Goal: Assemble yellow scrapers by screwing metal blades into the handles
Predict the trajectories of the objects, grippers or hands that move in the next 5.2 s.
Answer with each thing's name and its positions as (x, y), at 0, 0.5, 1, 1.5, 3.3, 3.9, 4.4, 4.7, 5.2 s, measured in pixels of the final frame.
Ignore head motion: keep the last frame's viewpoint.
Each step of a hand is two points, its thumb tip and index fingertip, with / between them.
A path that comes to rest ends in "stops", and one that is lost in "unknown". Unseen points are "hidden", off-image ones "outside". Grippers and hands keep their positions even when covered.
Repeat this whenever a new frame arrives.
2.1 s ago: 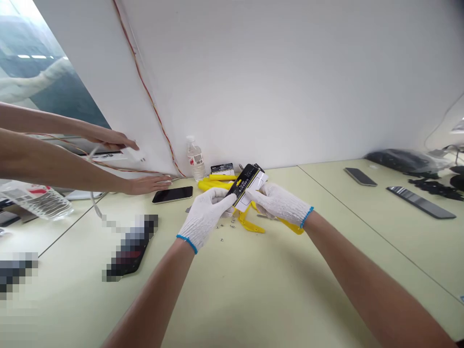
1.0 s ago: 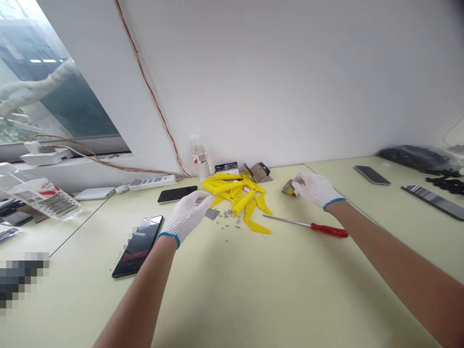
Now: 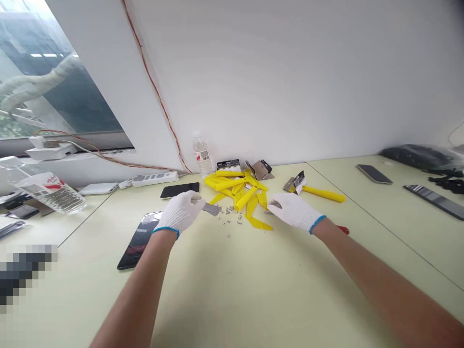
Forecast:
yellow scraper handle: (245, 199) (245, 199) (255, 188) (242, 175) (180, 191) (231, 204) stops
metal scraper blade: (210, 208) (202, 207) (202, 207) (202, 207) (217, 196) (241, 194) stops
left hand: (203, 200)/(202, 202) (237, 195)/(232, 198) (261, 194)/(257, 186) (244, 189)/(235, 186) (192, 183)/(192, 192) (234, 204)/(227, 216) (230, 201)/(221, 213) stops
right hand: (272, 207)/(275, 211) (272, 196)/(272, 200) (285, 213)/(286, 216) (277, 211)/(277, 212) (228, 198)/(229, 198) (249, 205)/(252, 207) (244, 205)/(249, 208) stops

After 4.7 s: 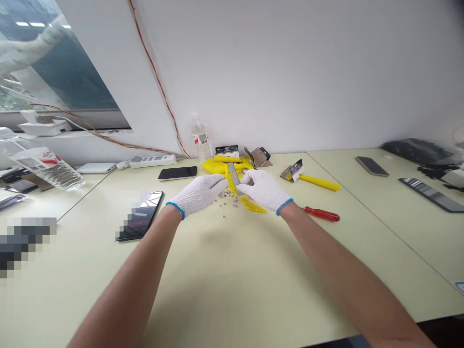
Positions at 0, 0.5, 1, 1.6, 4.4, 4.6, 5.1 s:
yellow scraper handle: (225, 183) (225, 183) (226, 183) (224, 187) (231, 189) stops
metal scraper blade: (235, 177) (235, 176) (235, 178) (238, 180) (237, 189) stops
yellow plastic clamp plate: (253, 207) (253, 207) (253, 207) (253, 207) (243, 188) stops
left hand: (228, 183)/(219, 195) (229, 182)/(219, 195) (230, 183)/(219, 196) (231, 196)/(220, 200) (235, 197)/(227, 204) stops
right hand: (242, 189)/(247, 190) (240, 186)/(246, 189) (241, 188)/(245, 193) (244, 193)/(248, 197) (244, 181)/(246, 176) unknown

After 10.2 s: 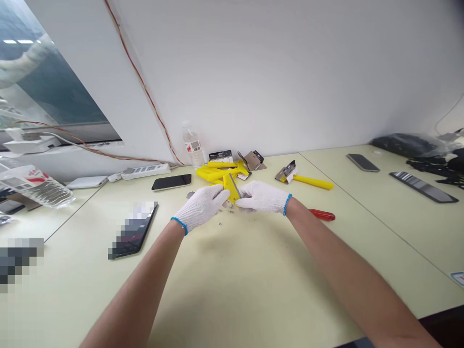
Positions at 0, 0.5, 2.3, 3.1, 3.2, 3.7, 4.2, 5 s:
metal scraper blade: (236, 187) (233, 183) (227, 193) (241, 201) (241, 200) (239, 195) (234, 186) (236, 180)
yellow plastic clamp plate: (231, 189) (228, 185) (223, 194) (236, 199) (236, 198) (234, 196) (229, 190) (231, 184)
left hand: (228, 194)/(222, 206) (227, 191)/(218, 205) (222, 197)/(211, 209) (231, 201)/(225, 210) (231, 203)/(224, 210) (232, 201)/(220, 212) (230, 195)/(223, 198) (225, 194)/(227, 182)
right hand: (239, 206)/(246, 210) (234, 202)/(240, 206) (243, 199)/(243, 204) (236, 191)/(238, 192) (236, 191)/(240, 186) (234, 193)/(244, 201) (234, 201)/(245, 206) (239, 185)/(257, 210)

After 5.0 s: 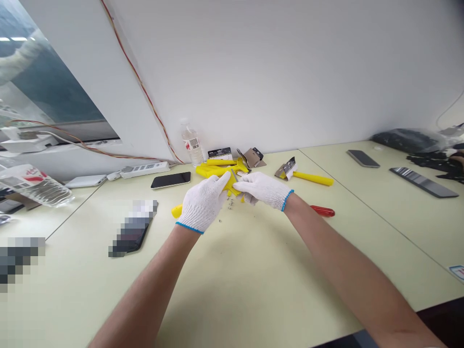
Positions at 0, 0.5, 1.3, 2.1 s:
metal scraper blade: (236, 177) (226, 171) hidden (221, 171)
yellow plastic clamp plate: (231, 181) (225, 177) hidden (220, 177)
left hand: (224, 190)/(227, 178) (215, 183)/(218, 178) unknown
right hand: (238, 181)/(257, 206) (293, 164)/(309, 188) (231, 207)/(233, 211) (236, 181)/(237, 186)

